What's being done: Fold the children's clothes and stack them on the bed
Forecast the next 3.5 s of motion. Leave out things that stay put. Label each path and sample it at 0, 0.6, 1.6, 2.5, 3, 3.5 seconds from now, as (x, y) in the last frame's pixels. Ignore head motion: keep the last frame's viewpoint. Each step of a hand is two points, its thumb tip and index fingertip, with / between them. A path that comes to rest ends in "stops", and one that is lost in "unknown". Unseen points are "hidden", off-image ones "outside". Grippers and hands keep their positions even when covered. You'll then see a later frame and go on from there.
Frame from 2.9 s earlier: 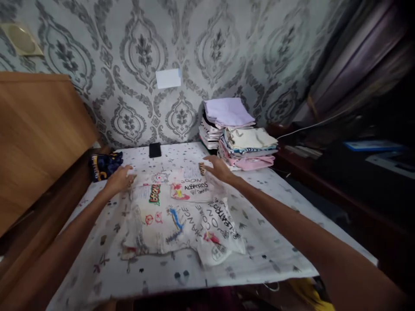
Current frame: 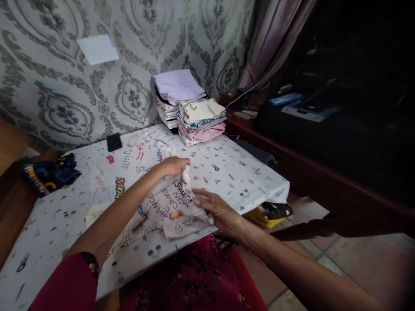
white doodle-print T-shirt: (143, 188) (143, 192) (151, 190) (153, 192) (151, 194) (149, 198)
right hand: (192, 202)/(189, 193) (206, 233)/(201, 233) (161, 158)/(158, 154) (148, 140)/(149, 140) unknown

